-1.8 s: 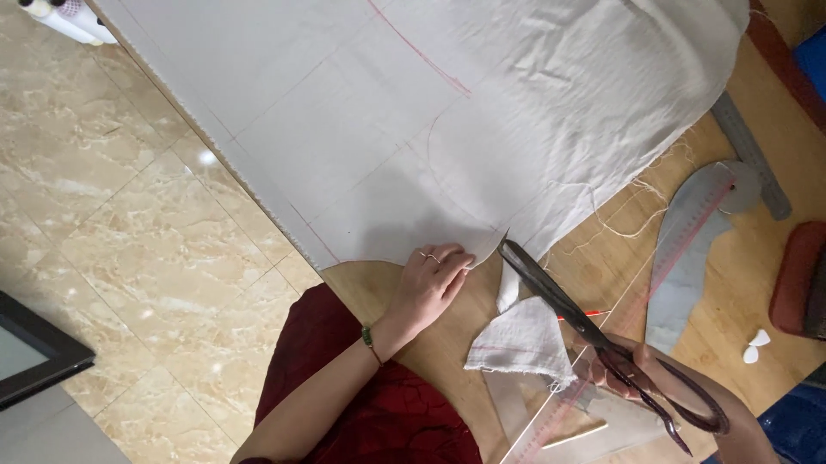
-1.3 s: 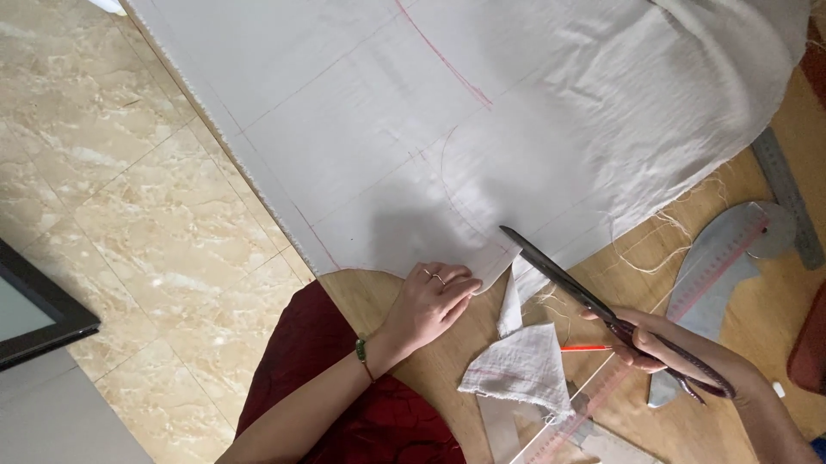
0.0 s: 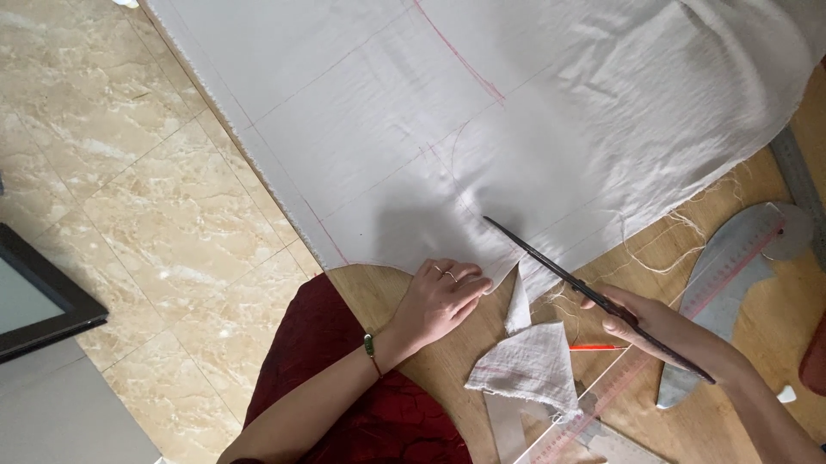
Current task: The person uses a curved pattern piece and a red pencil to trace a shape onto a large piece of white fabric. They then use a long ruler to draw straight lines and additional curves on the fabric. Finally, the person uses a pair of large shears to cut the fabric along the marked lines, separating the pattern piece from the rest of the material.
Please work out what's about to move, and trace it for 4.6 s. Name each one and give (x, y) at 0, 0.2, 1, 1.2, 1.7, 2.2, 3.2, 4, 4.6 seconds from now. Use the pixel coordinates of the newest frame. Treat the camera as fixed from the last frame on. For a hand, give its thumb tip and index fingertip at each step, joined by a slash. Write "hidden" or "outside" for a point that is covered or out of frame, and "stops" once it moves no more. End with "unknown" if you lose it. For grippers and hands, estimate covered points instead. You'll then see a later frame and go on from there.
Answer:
large black tailor's shears: (591, 294) (582, 287) (558, 288) (559, 287) (555, 288) (528, 297) (499, 292) (453, 269) (432, 254)
left hand: (475, 286)/(485, 287) (477, 286)/(485, 286) (479, 291)/(486, 291) (480, 291)/(490, 289) (481, 291)/(489, 287) (467, 313)/(483, 293) (444, 320)/(475, 304) (369, 295)/(398, 292) (349, 268)/(372, 257)
right hand: (606, 315)/(578, 314) (590, 308)/(571, 308) (562, 306)/(548, 314) (558, 297)/(552, 310) (553, 297)/(552, 318) (524, 309)/(527, 319) (485, 300)/(479, 316) (436, 275)/(441, 305) (407, 258)/(414, 284)

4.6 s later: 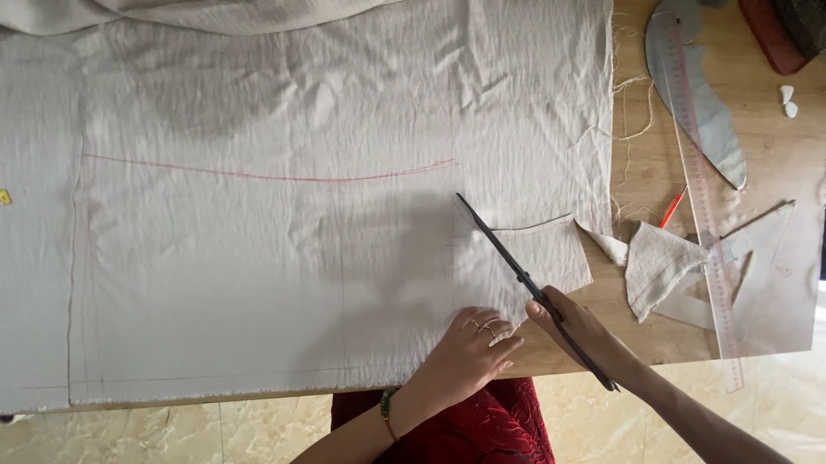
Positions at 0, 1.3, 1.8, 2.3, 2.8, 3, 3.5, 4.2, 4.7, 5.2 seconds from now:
large black tailor's shears: (534, 289) (487, 274) (485, 277) (481, 266) (481, 260) (482, 260) (504, 256) (560, 148) (536, 128) (535, 130)
left hand: (509, 362)/(517, 341) (481, 367)/(484, 354) (469, 362)/(475, 342) (469, 359)/(472, 344) (469, 361)/(469, 348) (470, 361)/(468, 349) (484, 346)/(491, 317) (501, 207)/(461, 172) stops
right hand: (526, 310)/(551, 318) (483, 285)/(476, 312) (483, 279)/(472, 313) (473, 266)/(469, 298) (473, 260)/(473, 294) (475, 260)/(479, 295) (501, 262)/(490, 288) (586, 147)/(543, 168) (552, 137)/(522, 146) (551, 137)/(535, 152)

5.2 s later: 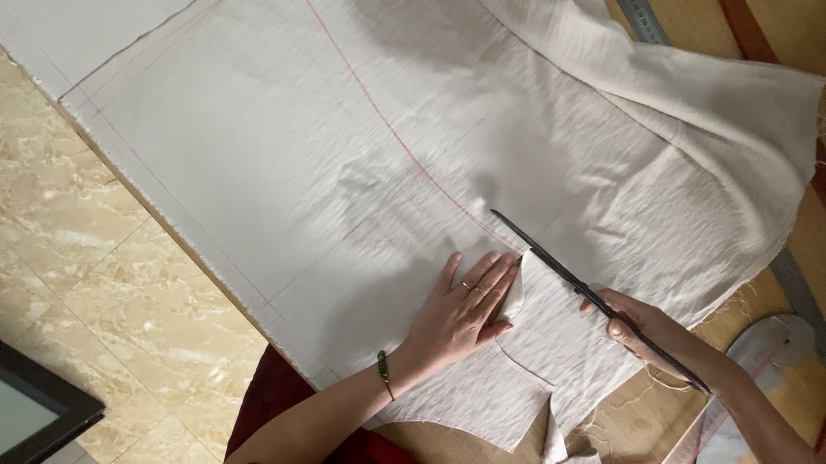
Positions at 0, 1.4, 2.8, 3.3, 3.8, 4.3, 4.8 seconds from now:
large black tailor's shears: (595, 299) (539, 256) (466, 195) (446, 182) (432, 162) (395, 108) (380, 81)
left hand: (514, 325)/(516, 267) (509, 324)/(510, 266) (505, 336)/(511, 272) (494, 333)/(505, 273) (496, 340)/(504, 274) (499, 342)/(505, 272) (484, 325)/(504, 269)
right hand: (601, 318)/(577, 314) (538, 273)/(534, 281) (457, 208)/(471, 236) (435, 188)/(456, 222) (417, 163)/(441, 198) (383, 116)/(402, 155) (371, 86)/(393, 124)

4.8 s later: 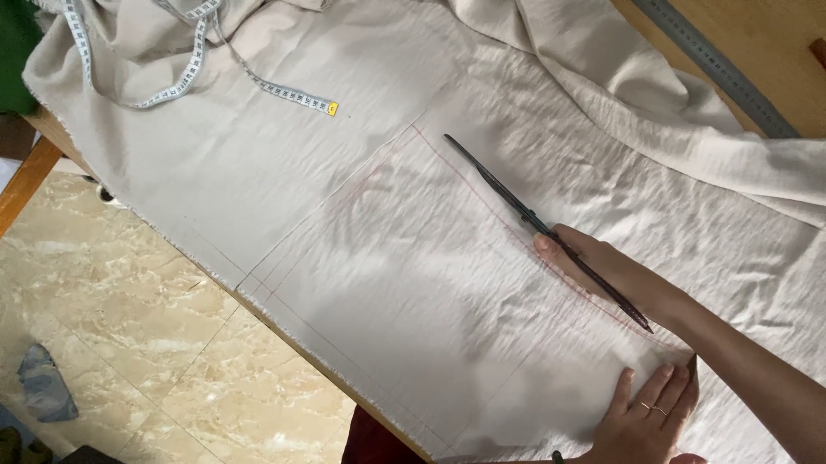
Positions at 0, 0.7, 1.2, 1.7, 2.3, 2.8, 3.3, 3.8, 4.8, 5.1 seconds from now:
large black tailor's shears: (543, 229) (520, 210) (519, 210) (513, 210) (513, 209) (614, 327) outside outside outside outside
large white fabric: (465, 209) (465, 209) (465, 209) (473, 183) (471, 181) (460, 185) (568, 285) stops
left hand: (709, 461)/(692, 383) (691, 444)/(709, 411) (380, 143)/(379, 118) (359, 116)/(371, 99) (361, 104)/(377, 99) (376, 118)/(374, 93) (570, 460)/(586, 435) outside outside outside
right hand: (538, 237)/(562, 266) (507, 216)/(532, 247) (503, 207)/(515, 239) (497, 216)/(521, 248) (494, 211)/(520, 242) (610, 355)/(616, 371) outside outside outside outside

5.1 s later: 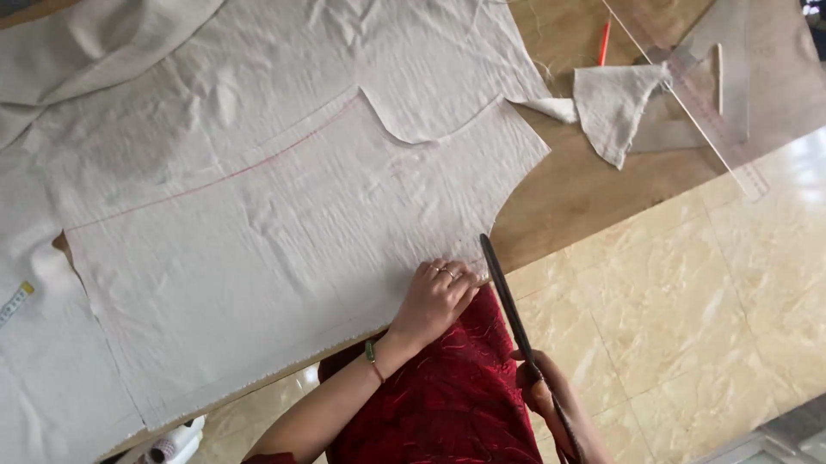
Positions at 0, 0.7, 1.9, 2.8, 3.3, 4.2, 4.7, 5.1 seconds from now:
large black tailor's shears: (525, 351) (509, 374) (464, 343) (456, 328) (455, 324) (456, 319) (491, 354) (496, 379)
left hand: (474, 287)/(472, 277) (477, 268)/(480, 264) (473, 267)/(477, 261) (471, 265)/(475, 260) (471, 265)/(476, 260) (470, 263)/(476, 256) (467, 263)/(477, 253) (464, 281)/(465, 268)
right hand: (538, 379)/(507, 362) (517, 392)/(491, 366) (456, 351)/(446, 337) (449, 331)/(435, 325) (448, 328)/(431, 324) (449, 323)/(432, 320) (488, 367)/(469, 346) (497, 390)/(472, 373)

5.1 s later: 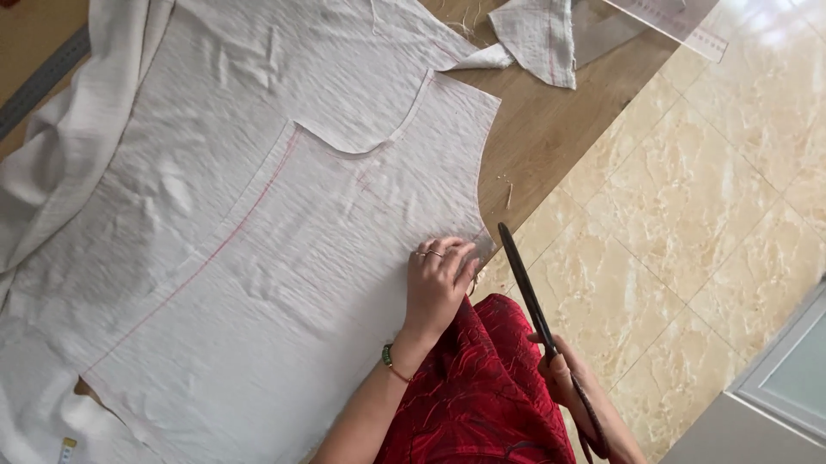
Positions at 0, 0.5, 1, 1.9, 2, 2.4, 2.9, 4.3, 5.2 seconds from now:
large black tailor's shears: (547, 340) (566, 343) (544, 330) (540, 335) (539, 336) (533, 337) (526, 333) (522, 335) (577, 333)
left hand: (475, 259)/(470, 247) (477, 249)/(481, 241) (476, 249)/(482, 243) (474, 247)/(481, 242) (475, 247)/(480, 241) (475, 248)/(480, 241) (474, 250)/(477, 241) (475, 248)/(479, 242) (485, 276)/(486, 265)
right hand: (552, 351)/(522, 345) (575, 361)/(561, 375) (541, 342)/(531, 331) (534, 342)/(525, 329) (534, 344)/(527, 334) (530, 342)/(512, 346) (519, 339)/(508, 328) (515, 341)/(504, 339) (588, 347)/(560, 334)

